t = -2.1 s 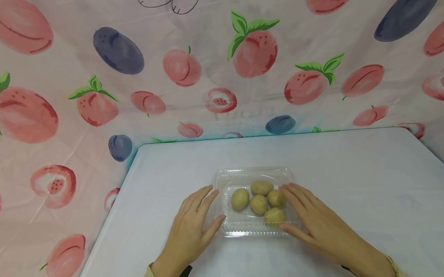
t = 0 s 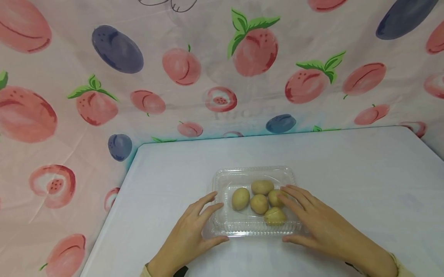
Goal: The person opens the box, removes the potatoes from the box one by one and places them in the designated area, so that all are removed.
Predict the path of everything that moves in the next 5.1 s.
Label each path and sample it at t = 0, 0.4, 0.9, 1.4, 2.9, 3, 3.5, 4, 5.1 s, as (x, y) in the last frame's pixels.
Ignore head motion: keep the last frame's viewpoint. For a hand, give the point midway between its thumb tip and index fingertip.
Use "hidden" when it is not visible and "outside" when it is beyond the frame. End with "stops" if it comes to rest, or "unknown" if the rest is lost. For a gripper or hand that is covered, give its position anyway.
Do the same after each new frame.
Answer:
left hand: (227, 221) (227, 222) (227, 221) (226, 221) (220, 215) (220, 217) (220, 215) (217, 209) (218, 211)

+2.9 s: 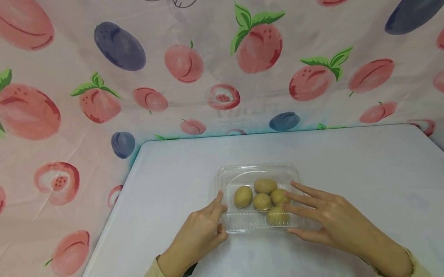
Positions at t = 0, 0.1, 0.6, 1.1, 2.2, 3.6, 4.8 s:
left hand: (223, 214) (223, 216) (222, 214) (220, 207) (220, 210) (225, 199) (219, 184)
right hand: (285, 219) (286, 218) (286, 218) (286, 216) (286, 211) (291, 191) (299, 177)

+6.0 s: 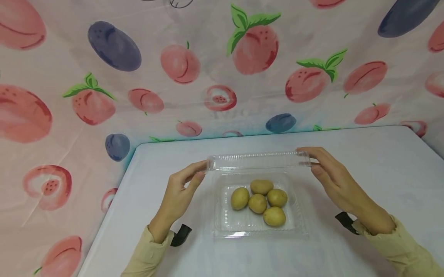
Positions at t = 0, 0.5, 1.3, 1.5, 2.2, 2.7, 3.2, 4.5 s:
clear plastic clamshell box: (257, 192) (257, 190) (255, 182) stops
left hand: (208, 167) (207, 165) (212, 166) (213, 166) (216, 172) (212, 175) (211, 183) (217, 189)
right hand: (304, 157) (301, 156) (293, 166) (293, 166) (289, 171) (284, 172) (278, 179) (274, 197)

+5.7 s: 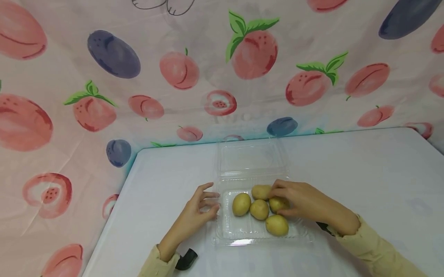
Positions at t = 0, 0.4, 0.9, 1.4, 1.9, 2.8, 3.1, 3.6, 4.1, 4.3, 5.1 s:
small round yellow potato: (279, 204) (279, 203) (278, 202) (279, 198) (283, 192) (290, 181) (291, 179) (295, 176) (299, 173) (300, 171) (305, 169)
right hand: (274, 206) (273, 204) (272, 203) (275, 199) (279, 194) (286, 184) (288, 181) (292, 178) (297, 175) (298, 173) (300, 171)

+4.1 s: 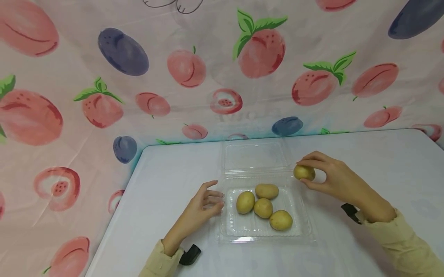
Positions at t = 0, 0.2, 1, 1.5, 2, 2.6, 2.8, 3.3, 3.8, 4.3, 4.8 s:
small round yellow potato: (304, 172) (305, 171) (310, 169) (315, 168) stops
right hand: (302, 175) (303, 173) (305, 170) (310, 169) (311, 169) (311, 169) (311, 170) (308, 168) (301, 168) (296, 169) (287, 175)

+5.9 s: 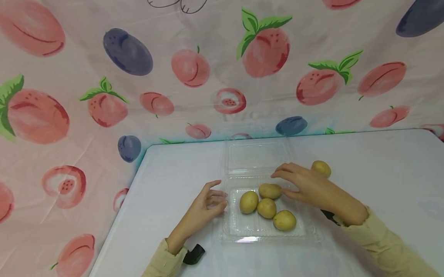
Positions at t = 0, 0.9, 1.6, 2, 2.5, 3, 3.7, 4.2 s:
right hand: (277, 185) (272, 191) (270, 194) (271, 196) (271, 197) (270, 197) (271, 196) (273, 194)

